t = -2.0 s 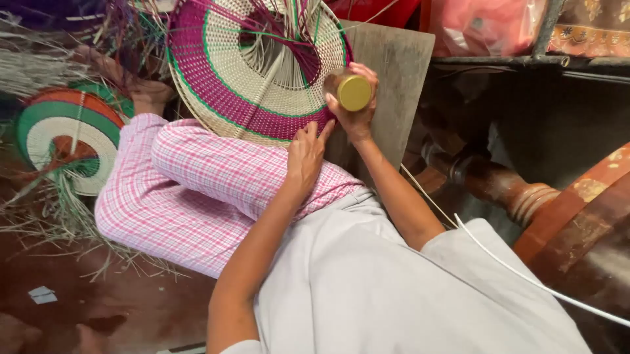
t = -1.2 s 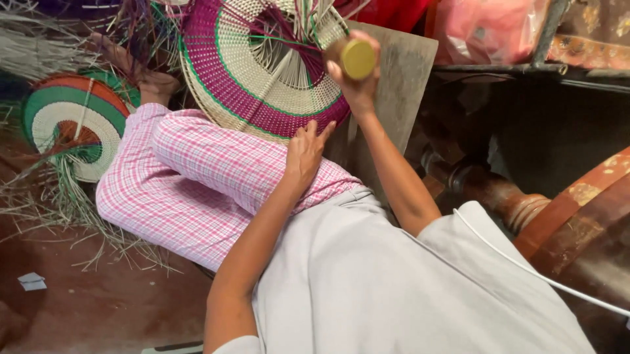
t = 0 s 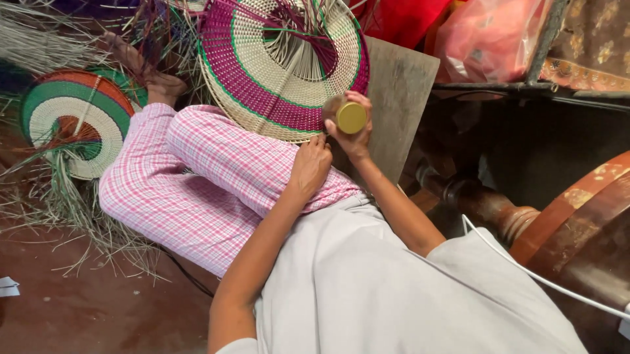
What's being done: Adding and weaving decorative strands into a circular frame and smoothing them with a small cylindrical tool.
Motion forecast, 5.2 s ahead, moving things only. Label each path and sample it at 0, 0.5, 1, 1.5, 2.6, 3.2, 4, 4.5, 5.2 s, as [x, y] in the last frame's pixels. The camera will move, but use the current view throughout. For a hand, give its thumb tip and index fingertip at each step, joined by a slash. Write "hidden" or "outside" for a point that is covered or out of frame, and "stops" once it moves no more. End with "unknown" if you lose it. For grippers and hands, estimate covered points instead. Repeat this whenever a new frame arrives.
glass jar with gold lid: [346, 115] [349, 113] [336, 108] [343, 107] [361, 77] [362, 52] [370, 32] [377, 49] [399, 55]
magenta and cream woven fan: [283, 57] [286, 57] [277, 46] [281, 49] [280, 58] [282, 56] [287, 47] [292, 49] [296, 58]
left hand: [327, 152]/[329, 151] [325, 153]/[328, 140] [320, 151]/[318, 126] [324, 152]/[320, 127] [329, 161]/[316, 141] [325, 157]/[316, 140] [326, 159]/[314, 136] [329, 157]/[314, 149] [322, 142]/[319, 112]
right hand: [324, 119]/[349, 96] [327, 117]/[353, 95] [316, 112]/[340, 92] [324, 109]/[349, 90] [338, 78]/[369, 58] [340, 52]/[371, 36] [349, 38]/[378, 18] [354, 49]/[385, 37] [383, 53]/[411, 38]

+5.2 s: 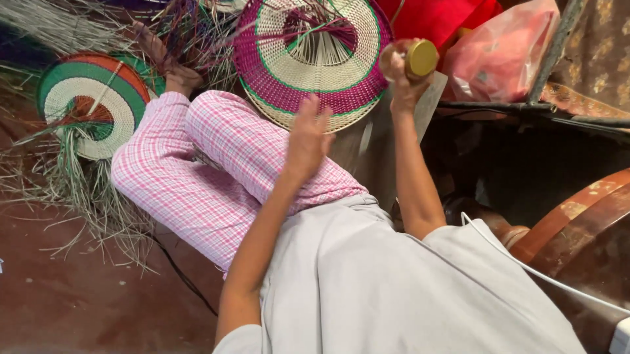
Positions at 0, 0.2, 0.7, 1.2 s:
glass jar with gold lid: [411, 59] [398, 83] [453, 94] [469, 96]
magenta and cream woven fan: [313, 51] [313, 51] [382, 23] hidden
left hand: [330, 136]/[331, 106] [262, 86]/[241, 63] [305, 33]/[309, 35] outside
right hand: [396, 56]/[423, 44] [382, 80]/[407, 67] [438, 83]/[471, 79] [456, 92]/[486, 84]

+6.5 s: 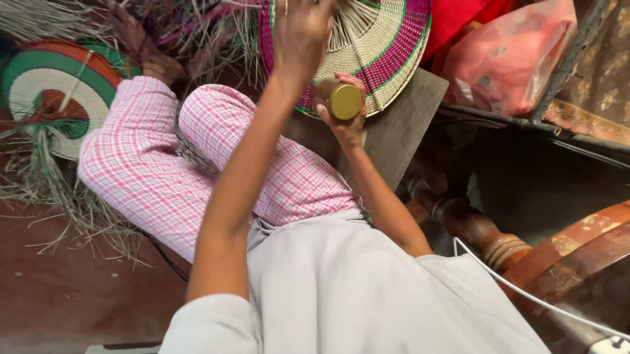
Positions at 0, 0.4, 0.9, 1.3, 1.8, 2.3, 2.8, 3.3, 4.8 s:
glass jar with gold lid: [340, 99] [341, 123] [371, 104] [343, 144] [325, 133] [344, 109] [324, 122] [321, 133] [322, 139]
magenta and cream woven fan: hidden [344, 50] [350, 56] [343, 75] [335, 80] [347, 70] [343, 80] [346, 87] [358, 88]
right hand: [318, 107]/[341, 81] [326, 130]/[341, 104] [349, 106]/[374, 83] [320, 156]/[333, 124] [304, 146]/[316, 114] [321, 115]/[345, 89] [303, 135]/[319, 104] [301, 145]/[314, 114] [301, 150]/[311, 120]

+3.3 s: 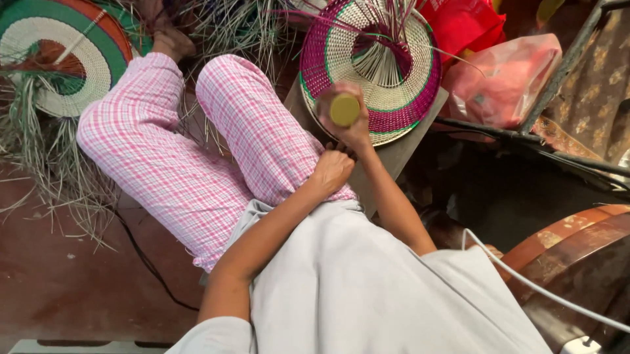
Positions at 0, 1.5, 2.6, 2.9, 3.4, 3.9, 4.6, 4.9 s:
glass jar with gold lid: [341, 107] [340, 113] [337, 84] [340, 116] [339, 115] [340, 106] [333, 70] [348, 116]
magenta and cream woven fan: [370, 67] [383, 68] [381, 72] [377, 69] [376, 67] [385, 70] [382, 71] [379, 69]
left hand: [348, 160]/[347, 165] [342, 167]/[338, 173] [346, 181]/[350, 169] [349, 179]/[345, 170] [352, 179]/[349, 169] [356, 169]/[350, 167] [352, 177]/[350, 163] [347, 176]/[345, 164]
right hand: [319, 117]/[337, 87] [318, 122]/[333, 93] [316, 95]/[335, 69] [321, 123]/[337, 94] [319, 125]/[333, 96] [317, 118]/[335, 87] [307, 82]/[332, 56] [322, 119]/[346, 94]

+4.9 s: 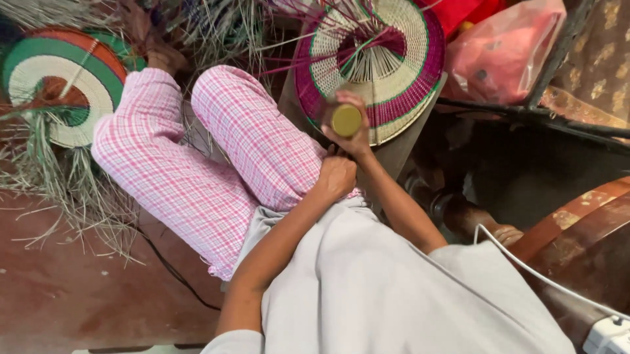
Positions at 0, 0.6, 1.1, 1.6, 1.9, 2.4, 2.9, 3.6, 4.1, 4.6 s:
glass jar with gold lid: [344, 118] [339, 88] [337, 77] [326, 90] [339, 120] [336, 118] [338, 108] [374, 112] [382, 112] [395, 116]
magenta and cream woven fan: [370, 67] [370, 69] [369, 69] [369, 73] [368, 69] [368, 68] [370, 66] [389, 57] [388, 27] outside
left hand: [353, 175]/[350, 163] [354, 175]/[355, 157] [354, 173]/[354, 157] [352, 171]/[353, 162] [353, 172]/[350, 165] [352, 170]/[349, 165] [350, 168]/[350, 163] [368, 102]/[371, 86] unknown
right hand: [319, 124]/[339, 96] [320, 100]/[339, 71] [317, 91]/[340, 61] [307, 107]/[325, 76] [316, 130]/[332, 100] [313, 129]/[329, 98] [318, 116]/[334, 89] [349, 117]/[372, 92] [357, 121]/[380, 94] [372, 123]/[399, 98]

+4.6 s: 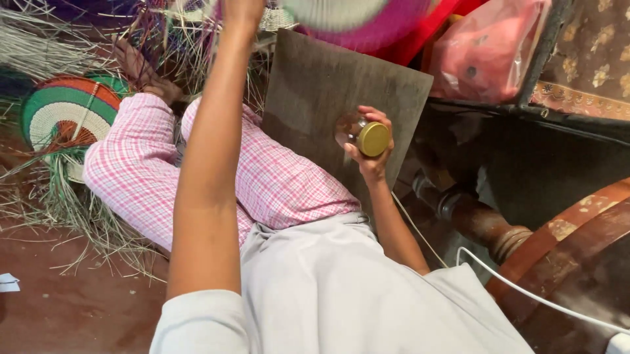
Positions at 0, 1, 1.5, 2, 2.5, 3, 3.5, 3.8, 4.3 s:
glass jar with gold lid: [364, 136] [312, 134] [306, 141] [329, 145] [309, 145] [294, 133] [319, 154] [308, 149] [294, 142]
magenta and cream woven fan: [349, 12] [336, 65] [337, 70] [334, 70] [335, 73] [333, 75] [330, 83] [329, 82] [329, 78]
left hand: [291, 13]/outside [259, 90]/[260, 85] [259, 98]/[263, 87] [254, 94]/[261, 83] [255, 94]/[262, 84] [259, 89]/[263, 84] [257, 80]/[264, 98] [255, 82]/[262, 96] [256, 87]/[261, 96]
right hand: [341, 145]/[366, 117] [295, 146]/[304, 119] [290, 152]/[299, 125] [314, 155]/[325, 129] [295, 156]/[302, 130] [278, 143]/[289, 115] [307, 166]/[314, 141] [294, 161]/[300, 135] [280, 155]/[288, 127]

